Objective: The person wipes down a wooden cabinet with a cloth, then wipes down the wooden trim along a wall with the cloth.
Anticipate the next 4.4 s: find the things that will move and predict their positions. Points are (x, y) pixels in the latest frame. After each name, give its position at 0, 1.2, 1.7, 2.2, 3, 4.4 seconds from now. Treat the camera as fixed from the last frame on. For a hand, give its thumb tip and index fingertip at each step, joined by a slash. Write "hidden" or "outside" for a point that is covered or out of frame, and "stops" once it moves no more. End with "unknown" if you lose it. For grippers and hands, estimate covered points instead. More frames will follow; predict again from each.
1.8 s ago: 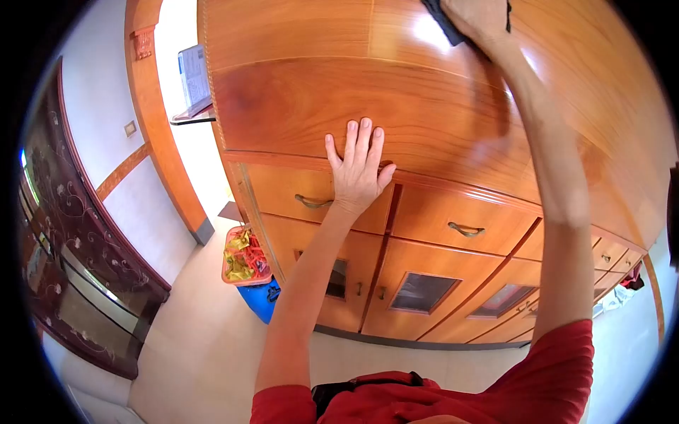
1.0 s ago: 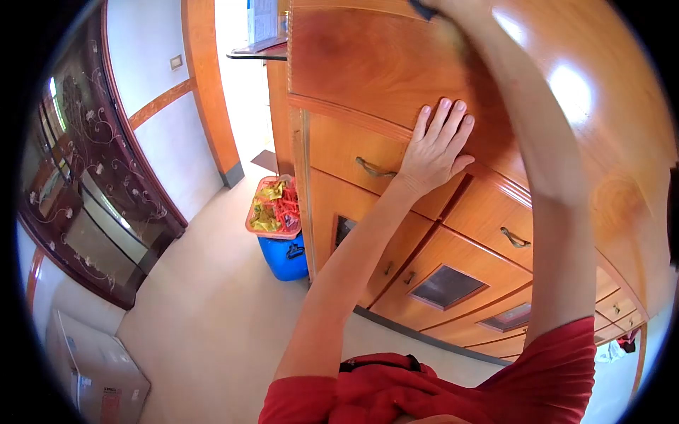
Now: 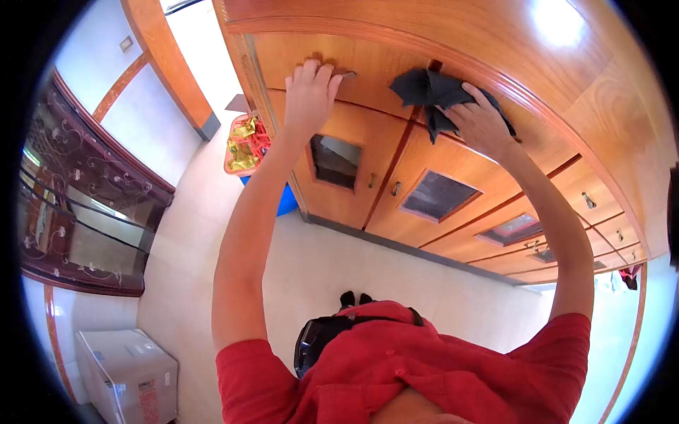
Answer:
dark gray cloth: (437, 95) (369, 141) (438, 124) (399, 120) (388, 153) (363, 147)
left hand: (339, 80)/(331, 71) (341, 75)/(325, 71) (350, 75)/(336, 71) (308, 54)/(314, 58) (291, 145)/(278, 135) (287, 151)/(280, 144)
right hand: (455, 120)/(438, 102) (387, 156)/(377, 150) (438, 156)/(430, 136) (394, 147)/(393, 127) (390, 174)/(385, 158) (348, 130)/(361, 121)

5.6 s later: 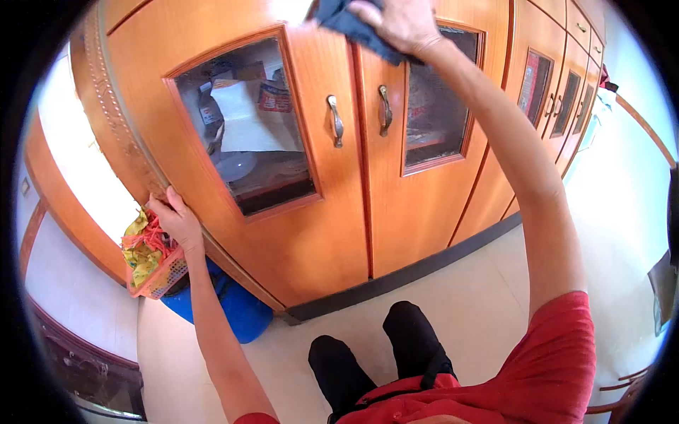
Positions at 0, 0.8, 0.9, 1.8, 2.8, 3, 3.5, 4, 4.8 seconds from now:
dark gray cloth: (359, 23) (453, 181) (428, 188) (341, 208) (284, 20) (185, 81) (248, 237) (264, 246) (259, 233)
right hand: (359, 5)/outside (440, 181)/(465, 167) (419, 186)/(449, 169) (350, 229)/(339, 213) outside (161, 60)/(160, 23) (264, 249)/(248, 240) (283, 257)/(271, 251) (279, 250)/(266, 244)

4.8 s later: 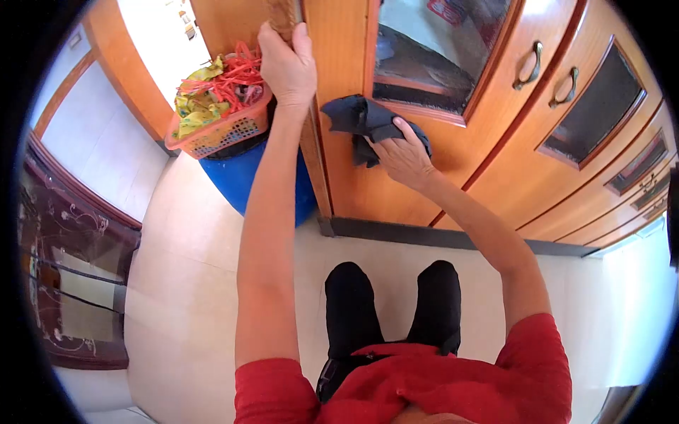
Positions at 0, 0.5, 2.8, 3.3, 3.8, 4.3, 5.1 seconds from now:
dark gray cloth: (369, 125) (361, 24) (384, 220) (476, 165) (544, 182) (529, 171) (481, 212)
right hand: (384, 154)/(372, 140) (375, 37)/(357, 0) (399, 224)/(386, 223) (472, 186)/(475, 166) (522, 179)/(545, 170) (505, 168)/(538, 157) (481, 204)/(505, 213)

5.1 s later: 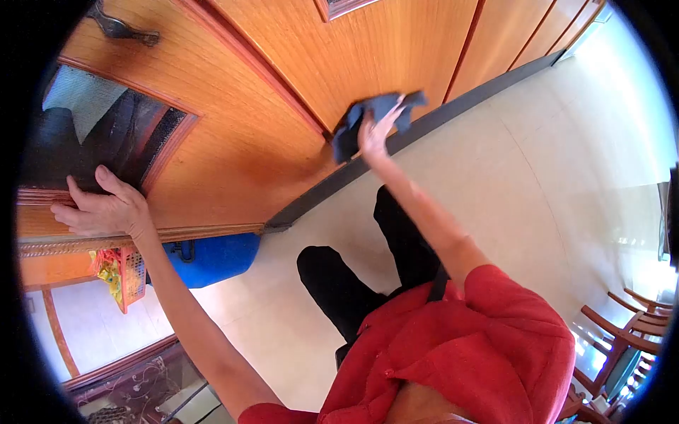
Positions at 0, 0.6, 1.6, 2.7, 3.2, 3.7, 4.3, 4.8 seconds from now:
dark gray cloth: (371, 119) (378, 139) (356, 41) outside outside (516, 11) (512, 34) (512, 39)
left hand: (103, 161)/(70, 174) (106, 162)/(72, 170) (97, 175)/(66, 187) (414, 13)/outside (421, 15)/outside stops
right hand: (364, 111)/(402, 96) (386, 127)/(376, 135) (328, 52)/(378, 8) (441, 3)/outside outside (499, 6)/(527, 1) (499, 28)/(526, 28) (510, 32)/(522, 36)

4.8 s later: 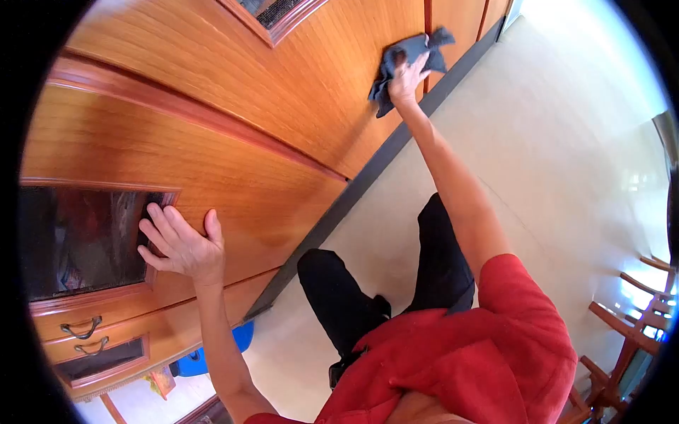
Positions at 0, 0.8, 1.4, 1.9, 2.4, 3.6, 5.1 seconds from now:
dark gray cloth: (405, 64) (391, 123) (276, 123) (323, 183) (330, 137) (396, 20) outside
right hand: (396, 57)/(421, 49) (383, 116)/(399, 107) (254, 153)/(268, 96) (313, 179)/(340, 152) (305, 145)/(330, 114) (347, 48)/(383, 4) outside

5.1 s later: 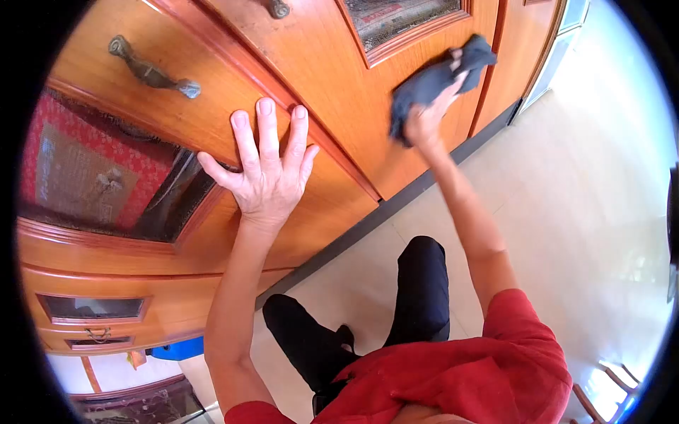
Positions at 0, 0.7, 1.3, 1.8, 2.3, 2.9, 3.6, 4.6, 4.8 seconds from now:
dark gray cloth: (437, 85) (407, 171) (426, 163) (426, 153) (409, 144) (446, 95) (380, 199) (359, 193) (378, 213)
left hand: (308, 146)/(297, 110) (312, 148)/(292, 110) (306, 146)/(288, 109) (302, 147)/(284, 112) (306, 146)/(291, 110) (306, 146)/(286, 109) (308, 147)/(288, 107) (296, 171)/(286, 142) (342, 217)/(325, 168)
right hand: (423, 85)/(461, 62) (413, 163)/(426, 156) (421, 160)/(433, 154) (428, 144)/(436, 141) (406, 138)/(408, 130) (438, 89)/(457, 68) (392, 186)/(406, 179) (383, 186)/(361, 179) (370, 205)/(369, 177)

